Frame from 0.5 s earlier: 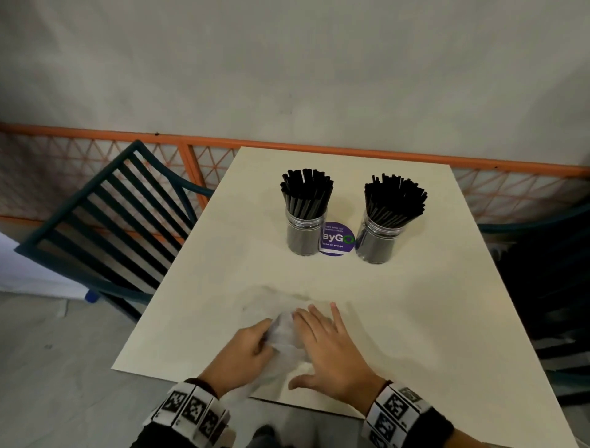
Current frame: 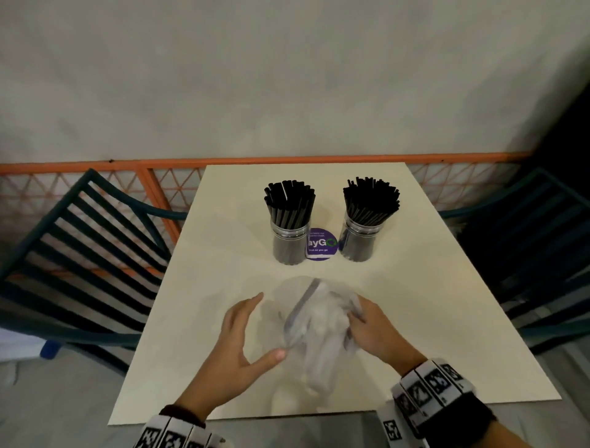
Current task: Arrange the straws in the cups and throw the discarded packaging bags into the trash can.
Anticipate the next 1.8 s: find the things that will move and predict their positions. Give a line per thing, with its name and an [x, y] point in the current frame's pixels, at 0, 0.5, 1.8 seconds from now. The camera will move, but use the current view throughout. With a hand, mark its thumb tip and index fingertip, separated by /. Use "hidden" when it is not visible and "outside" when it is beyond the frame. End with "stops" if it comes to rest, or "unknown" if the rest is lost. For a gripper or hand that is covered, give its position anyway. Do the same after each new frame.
crumpled translucent plastic packaging bags: [320, 331] [337, 361] outside
left hand: [286, 354]/[265, 289] [341, 352]/[339, 333] outside
right hand: [340, 309]/[325, 301] [343, 347]/[349, 320] outside

